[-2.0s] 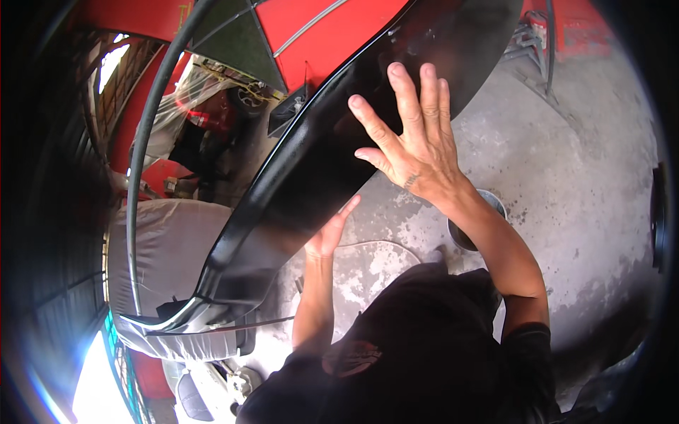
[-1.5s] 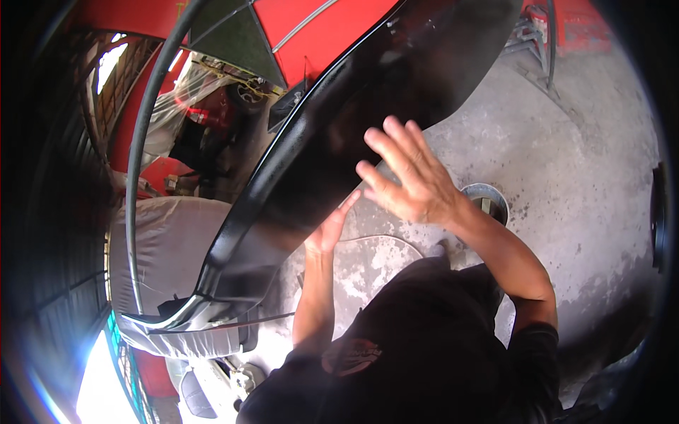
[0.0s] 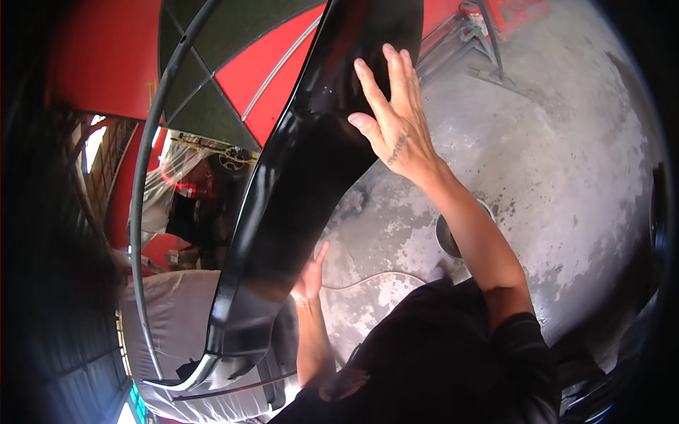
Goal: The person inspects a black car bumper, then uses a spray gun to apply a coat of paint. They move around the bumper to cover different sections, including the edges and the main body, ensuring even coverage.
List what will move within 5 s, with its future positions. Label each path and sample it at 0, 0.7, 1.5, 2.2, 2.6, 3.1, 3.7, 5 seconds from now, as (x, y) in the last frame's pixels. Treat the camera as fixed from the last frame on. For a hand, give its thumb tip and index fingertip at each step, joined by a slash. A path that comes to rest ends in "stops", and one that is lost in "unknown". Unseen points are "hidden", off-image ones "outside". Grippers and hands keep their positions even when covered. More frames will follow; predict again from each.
long glossy black bumper panel: (313, 159) (314, 161) (311, 151) (310, 148) (309, 150) (312, 137) (319, 139) (325, 151)
right hand: (349, 120)/(355, 70) (381, 124)/(393, 82) (365, 129)/(388, 74) (343, 235)/(333, 193) (350, 157)/(372, 97) (330, 222)/(319, 173) (341, 250)/(319, 218) (334, 239)/(305, 212)

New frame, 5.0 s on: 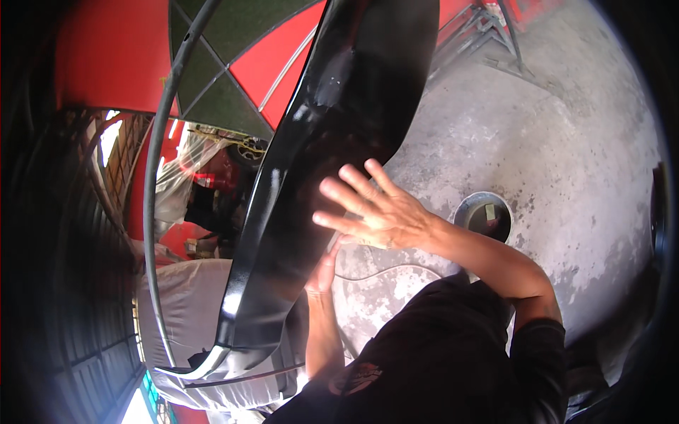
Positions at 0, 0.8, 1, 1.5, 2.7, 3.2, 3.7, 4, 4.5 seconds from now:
long glossy black bumper panel: (339, 143) (343, 135) (351, 139) (344, 146) (287, 157) stops
grey-white bucket: (483, 218) (483, 218) (483, 218) (483, 218) (483, 218) (483, 218) (485, 223) (475, 234) (481, 229)
left hand: (287, 252)/(299, 222) (294, 243)/(302, 216) (292, 242)/(302, 217) (284, 213)/(290, 204) (301, 207)/(312, 198) (422, 308)/(419, 301) (432, 254)/(430, 252) (470, 190)/(471, 202) (454, 229)/(459, 232)
right hand: (347, 235)/(315, 208) (373, 187)/(364, 156) (394, 202)/(390, 180) (460, 233)/(459, 225) (504, 261)/(502, 254) (509, 248)/(503, 254) (507, 227)/(515, 223) (514, 279)/(518, 276) (522, 340)/(525, 338)

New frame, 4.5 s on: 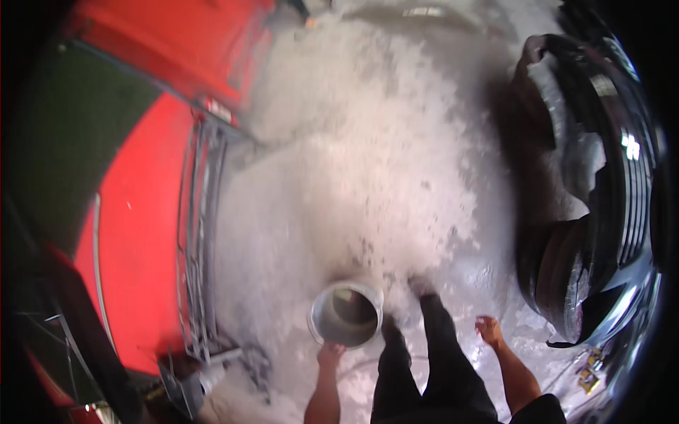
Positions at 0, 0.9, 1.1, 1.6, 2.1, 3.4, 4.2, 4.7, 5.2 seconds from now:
grey-white bucket: (346, 314) (466, 386) (506, 412) outside outside outside stops
metal spray gun with paint cup: hidden (589, 343) (589, 343) (589, 343) (589, 343) (592, 381) hidden hidden hidden
long air hose: (361, 364) (361, 364) (361, 364) (361, 364) (361, 364) (575, 410) (571, 423) hidden hidden
left hand: (326, 341)/(332, 338) (456, 375)/(449, 375) (496, 404)/(493, 401) unknown
right hand: (477, 327)/(477, 321) outside outside outside outside outside/(563, 420) (581, 407)/(591, 394) unknown

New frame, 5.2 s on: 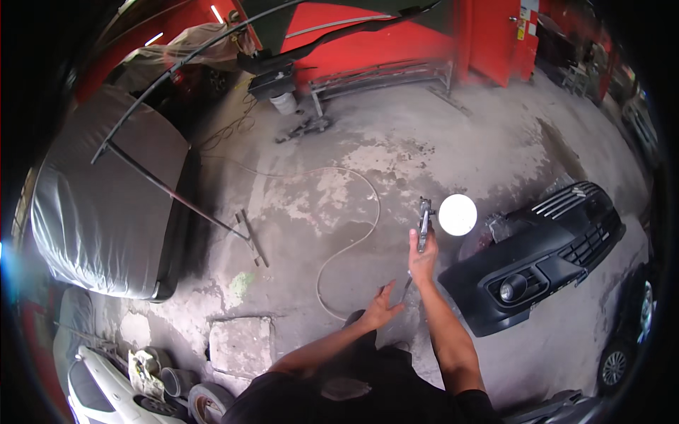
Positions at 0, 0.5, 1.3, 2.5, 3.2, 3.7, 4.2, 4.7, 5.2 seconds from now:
metal spray gun with paint cup: (437, 217) (385, 141) (415, 66) (416, 25) (435, 19) (438, 12) (430, 4) outside (402, 10)
long air hose: (324, 270) (310, 271) (379, 141) (406, 59) (439, 45) (433, 28) (423, 31) (425, 32) (407, 24)
left hand: (403, 303)/(394, 278) (379, 267)/(377, 264) (401, 174)/(403, 172) (419, 56)/(422, 56) (443, 46)/(448, 47) (443, 36)/(446, 37) (419, 32)/(421, 32) (394, 14)/(401, 14) (392, 3)/(395, 2)
right hand: (413, 232)/(419, 229) (366, 158)/(371, 167) (402, 75)/(404, 84) (407, 29)/(410, 37) (430, 23)/(433, 28) (432, 17)/(435, 22) (427, 10)/(432, 15) (429, 6)/(430, 9) (404, 15)/(407, 18)

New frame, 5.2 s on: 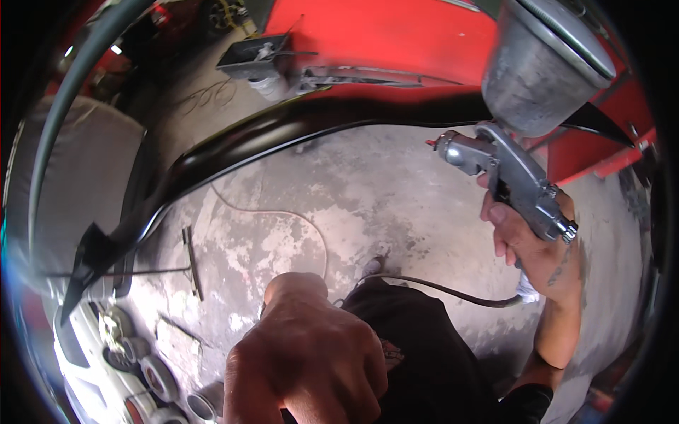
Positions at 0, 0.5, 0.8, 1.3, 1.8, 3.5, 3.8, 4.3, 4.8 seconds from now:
metal spray gun with paint cup: (511, 143) (441, 122) (429, 110) (444, 123) (446, 110) (193, 171) (200, 177) (221, 170) (218, 169)
long air hose: (446, 289) (434, 336) (408, 331) (388, 289) (422, 245) (214, 310) (209, 301) (224, 288) (226, 293)
right hand: (492, 210)/(495, 210) (438, 196)/(437, 176) (417, 189)/(421, 179) (420, 192)/(427, 188) (446, 172)/(447, 168) (202, 236)/(215, 224) (204, 243)/(213, 221) (227, 239)/(229, 216) (224, 239)/(226, 221)

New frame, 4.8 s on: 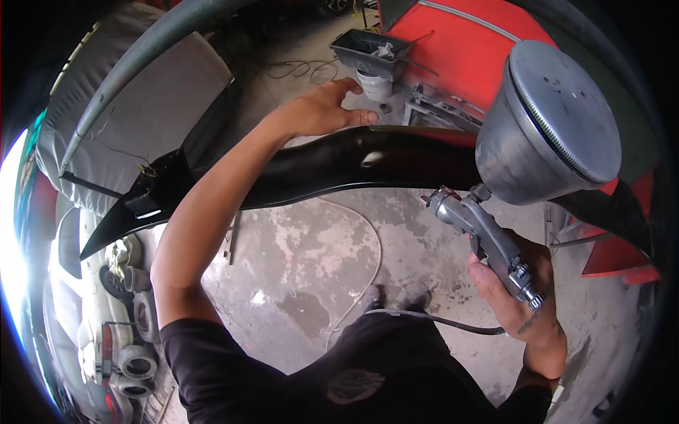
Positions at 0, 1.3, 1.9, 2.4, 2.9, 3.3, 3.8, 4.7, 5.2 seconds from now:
metal spray gun with paint cup: (493, 199) (414, 214) (360, 230) (458, 264) (582, 317) (574, 287) (552, 294) (584, 298) (578, 290)
long air hose: (451, 323) (375, 347) (341, 364) (389, 379) (500, 374) (520, 359) (494, 334) (492, 337) (459, 317)
left hand: (376, 122)/(356, 94) (241, 180)/(235, 167) (245, 169)/(276, 158) (230, 176)/(254, 162) (469, 317)/(479, 313) (546, 312)/(551, 287) (558, 312)/(589, 284) (445, 337)/(447, 316) (377, 371)/(375, 373)
right hand: (474, 270)/(475, 251) (397, 284)/(402, 273) (348, 297)/(363, 285) (417, 324)/(426, 307) (557, 328)/(559, 314) (556, 309)/(564, 296) (513, 309)/(522, 303) (565, 310)/(576, 302) (559, 290)/(558, 285)

